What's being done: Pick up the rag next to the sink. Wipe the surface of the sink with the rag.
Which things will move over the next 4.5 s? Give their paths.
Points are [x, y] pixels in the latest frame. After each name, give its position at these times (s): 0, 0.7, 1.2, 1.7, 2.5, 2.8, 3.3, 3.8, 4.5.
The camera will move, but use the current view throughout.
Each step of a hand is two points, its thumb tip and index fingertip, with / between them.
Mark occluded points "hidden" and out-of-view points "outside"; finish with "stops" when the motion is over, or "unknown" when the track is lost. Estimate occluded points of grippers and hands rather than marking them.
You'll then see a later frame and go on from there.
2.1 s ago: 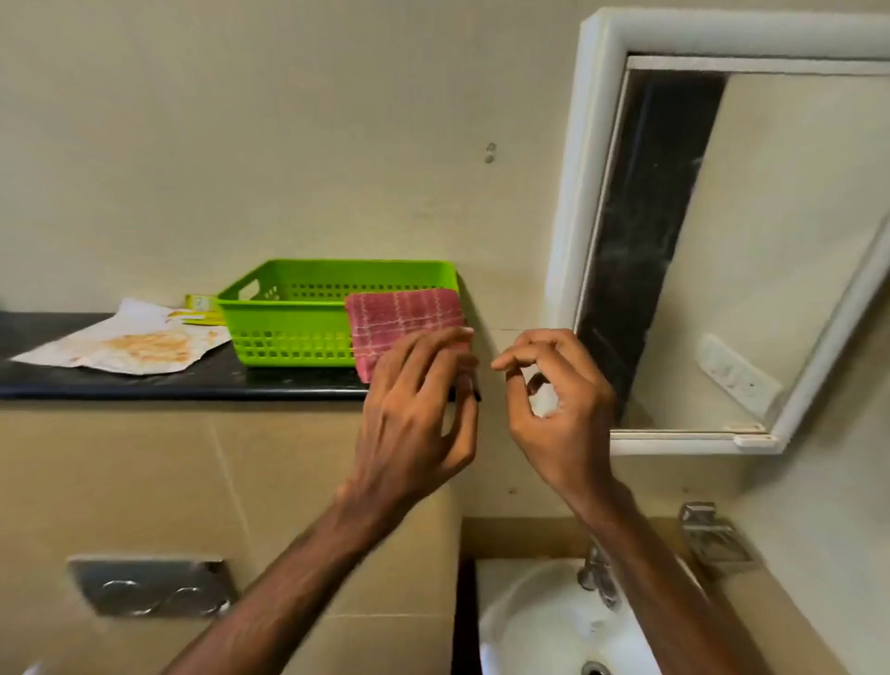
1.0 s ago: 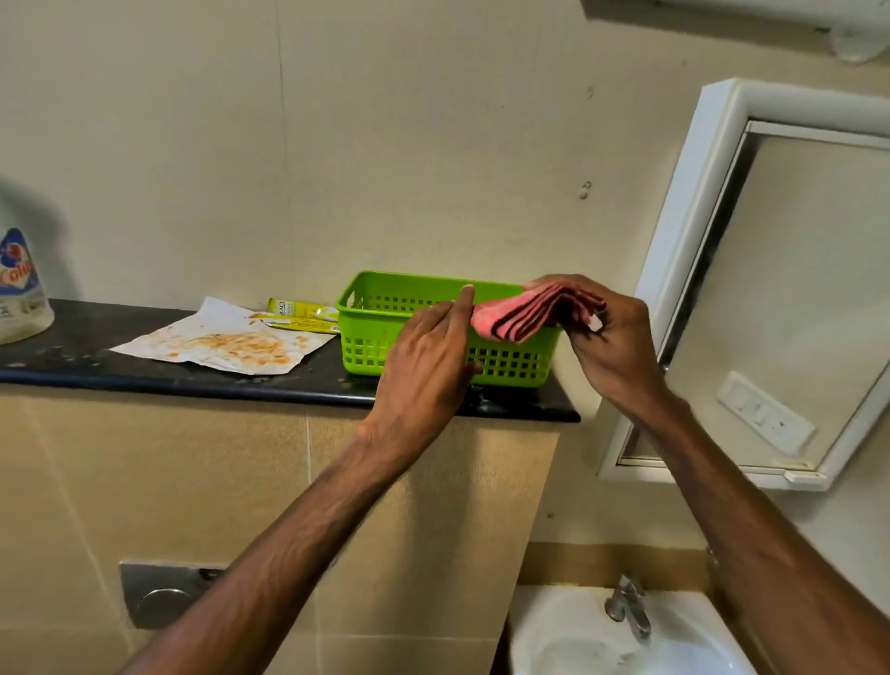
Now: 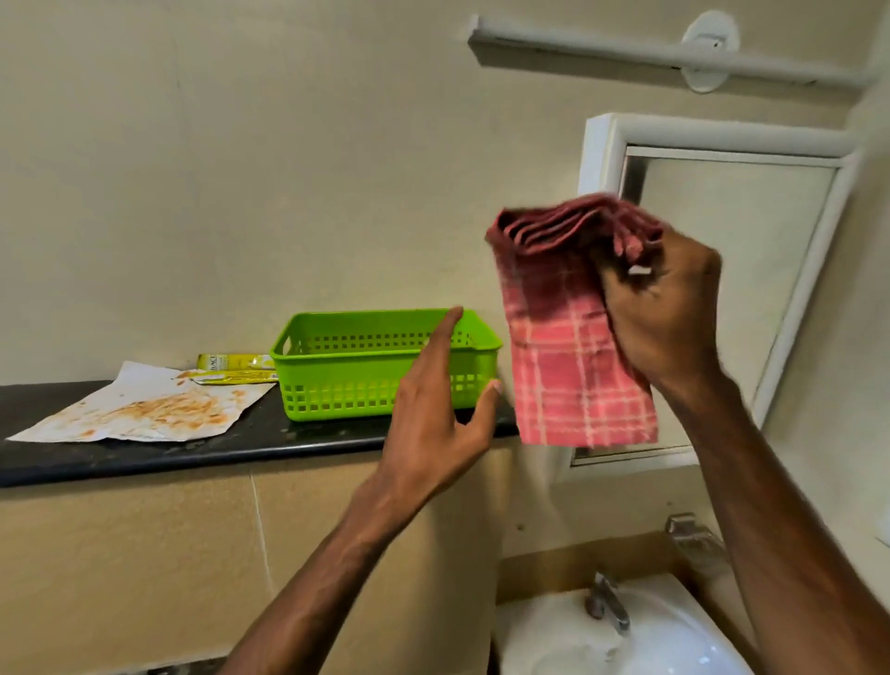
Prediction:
red checkered rag: [567, 327] [630, 529] [637, 535] [629, 556] outside outside [518, 642] [508, 629] [528, 627]
left hand: [497, 382]/[454, 307] [615, 500]/[610, 476] [595, 498]/[604, 484] [611, 516]/[612, 499] outside outside/[529, 674] outside/[511, 670] [504, 648]/[506, 652] [516, 635]/[498, 614]
right hand: [599, 239]/[593, 235] [655, 512]/[642, 498] [670, 519]/[666, 492] [638, 561]/[633, 538] outside [605, 674]/[602, 661] [524, 662]/[513, 623] [501, 645]/[499, 608] [523, 653]/[520, 616]

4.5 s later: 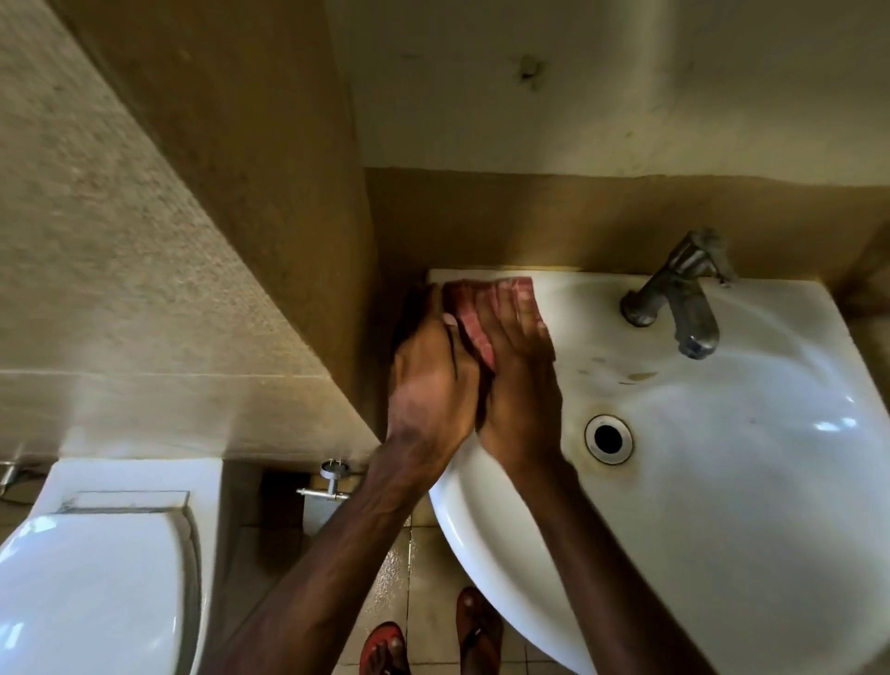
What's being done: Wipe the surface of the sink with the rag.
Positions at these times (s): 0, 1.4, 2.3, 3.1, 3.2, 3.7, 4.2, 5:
red checkered rag: [489, 312] [587, 318] [605, 327] [573, 310] [576, 287] [573, 294] [538, 289] [564, 307]
left hand: [454, 322]/[436, 281] [443, 353]/[467, 287] [435, 360]/[462, 296] [440, 362]/[466, 296] [440, 362]/[466, 296] [442, 365]/[460, 297] [444, 354]/[439, 331] [413, 338]/[410, 328]
right hand: [472, 348]/[485, 293] [586, 345]/[613, 310] [593, 354]/[629, 318] [567, 325]/[576, 296] [578, 301]/[590, 282] [571, 316]/[590, 283] [526, 311]/[541, 272] [556, 329]/[584, 289]

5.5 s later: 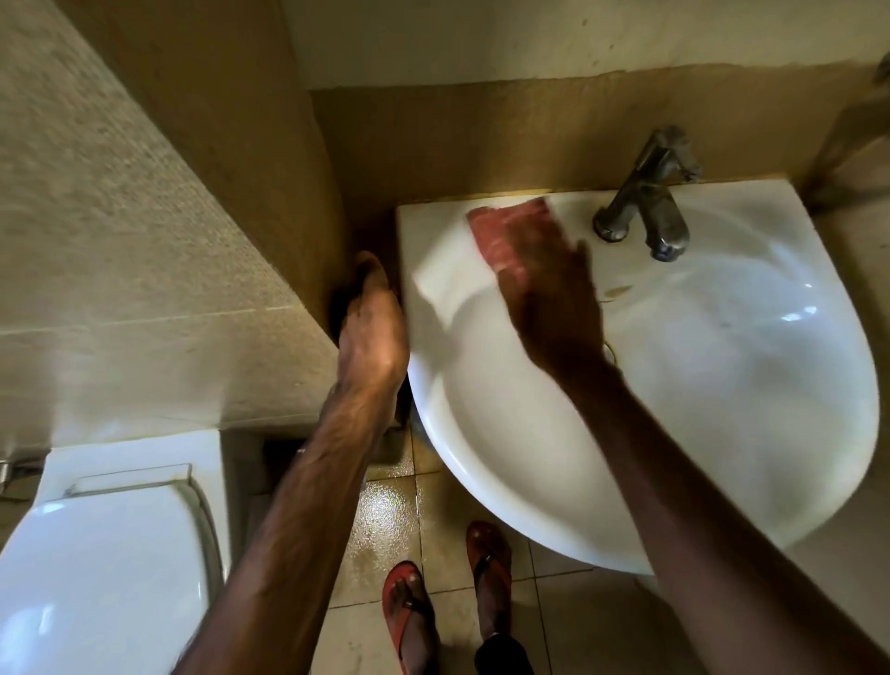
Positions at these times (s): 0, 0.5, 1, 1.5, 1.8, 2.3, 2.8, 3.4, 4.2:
red checkered rag: [509, 234] [417, 311] [407, 324] [434, 426] [432, 383] [466, 448] [441, 360] [471, 324] [471, 370]
left hand: [372, 252]/[393, 274] [356, 314]/[425, 323] [349, 349]/[419, 354] [337, 354]/[407, 362] [356, 363]/[417, 359] [376, 352]/[419, 351] [407, 362]/[412, 361] [411, 357]/[411, 303] [422, 353]/[419, 304]
right hand: [508, 267]/[508, 219] [417, 359]/[402, 299] [397, 363]/[386, 311] [442, 475]/[420, 403] [429, 410]/[443, 339] [470, 479]/[468, 405] [427, 384]/[452, 324] [461, 355]/[479, 306] [463, 396]/[460, 344]

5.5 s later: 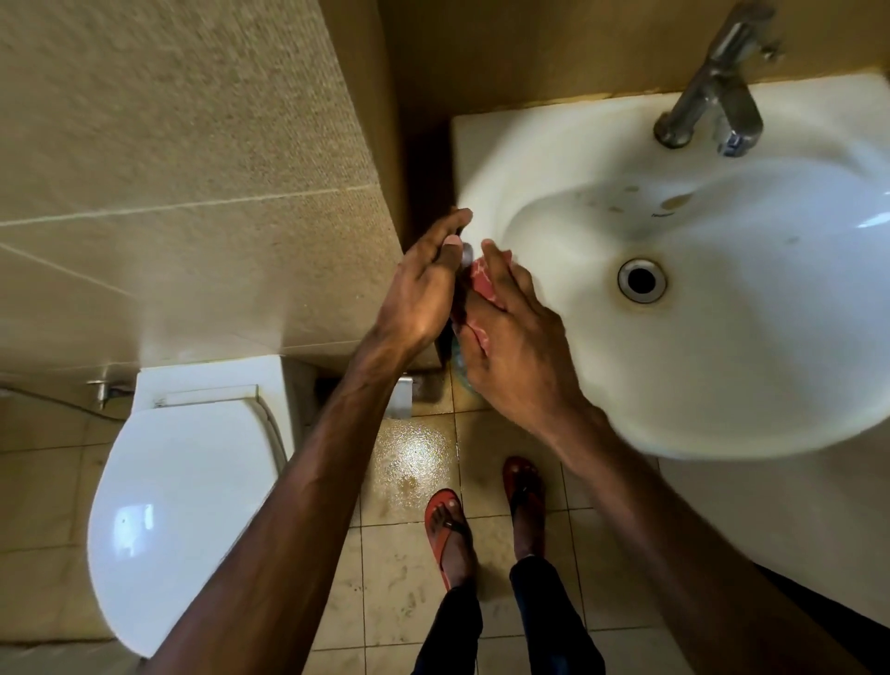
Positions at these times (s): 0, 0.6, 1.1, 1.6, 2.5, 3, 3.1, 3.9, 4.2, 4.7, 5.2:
red checkered rag: [483, 292] [508, 279] [585, 407] [535, 387] [565, 331] [594, 295] [584, 317] [593, 387] [589, 427] [493, 362] [509, 386]
left hand: [456, 239]/[470, 217] [506, 246]/[480, 257] [488, 274]/[468, 239] [489, 282]/[466, 242] [493, 314]/[504, 288] [500, 313]/[517, 297] [499, 313]/[518, 293] [503, 314]/[522, 288] [498, 300]/[522, 274] [493, 271]/[515, 248] [529, 317]/[517, 290]
right hand: [466, 327]/[457, 288] [472, 352]/[486, 295] [579, 455]/[535, 424] [518, 418]/[523, 331] [569, 342]/[577, 312] [599, 307]/[626, 281] [590, 330]/[609, 299] [609, 379]/[586, 362] [583, 454]/[577, 374] [488, 383]/[496, 332] [526, 414]/[541, 343]

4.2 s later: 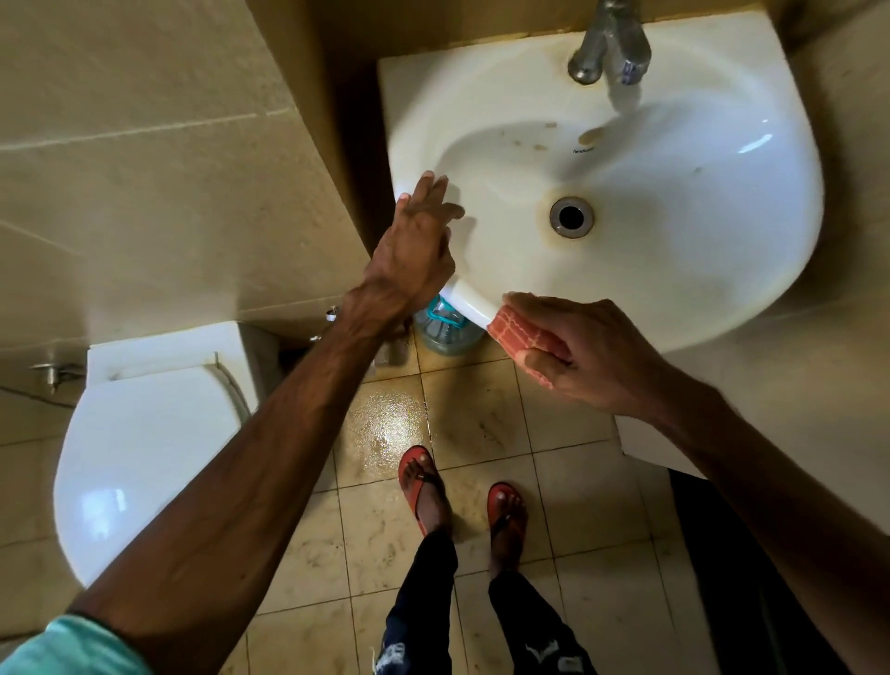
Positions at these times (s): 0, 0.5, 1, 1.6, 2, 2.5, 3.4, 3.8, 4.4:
red checkered rag: [524, 338] [437, 289] [454, 311] [507, 331] [533, 302] [544, 220] [519, 182] [540, 140] [520, 138]
left hand: [437, 231]/[459, 207] [427, 199]/[449, 180] [465, 243]/[455, 221] [455, 242]/[457, 222] [458, 240]/[460, 219] [453, 247]/[461, 217] [430, 200]/[448, 123] [434, 182]/[444, 132] [434, 175]/[445, 126]
right hand: [520, 362]/[512, 293] [434, 310]/[437, 261] [470, 336]/[479, 268] [514, 371]/[516, 302] [505, 257]/[521, 280] [524, 241]/[543, 220] [550, 168]/[511, 187] [600, 151]/[533, 154] [553, 138]/[526, 120]

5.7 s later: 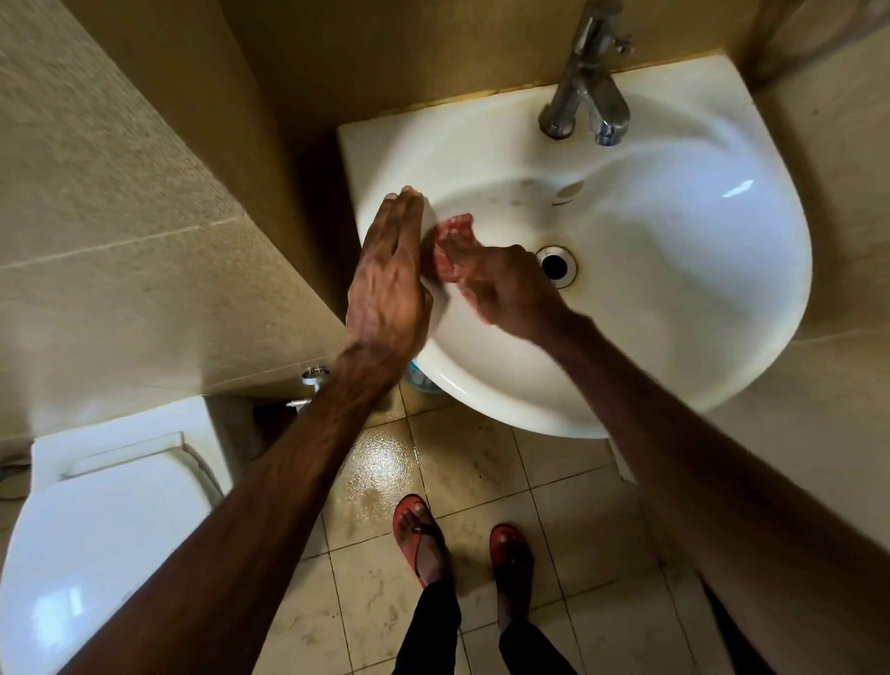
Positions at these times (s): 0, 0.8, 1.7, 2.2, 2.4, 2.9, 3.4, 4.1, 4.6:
red checkered rag: [456, 253] [502, 402] [573, 385] [596, 391] [577, 355] [574, 340] [561, 288] [642, 429] [571, 417]
left hand: [396, 266]/[406, 194] [376, 284]/[405, 209] [518, 370]/[510, 352] [526, 363]/[525, 336] [529, 365]/[526, 333] [523, 363]/[528, 334] [525, 363]/[525, 335] [518, 363]/[517, 344] [516, 377]/[514, 361]
right hand: [469, 280]/[447, 246] [499, 433]/[483, 381] [584, 377]/[578, 384] [599, 389]/[593, 384] [572, 363]/[565, 336] [571, 357]/[561, 326] [547, 304]/[548, 266] [648, 454]/[621, 391] [587, 459]/[563, 394]

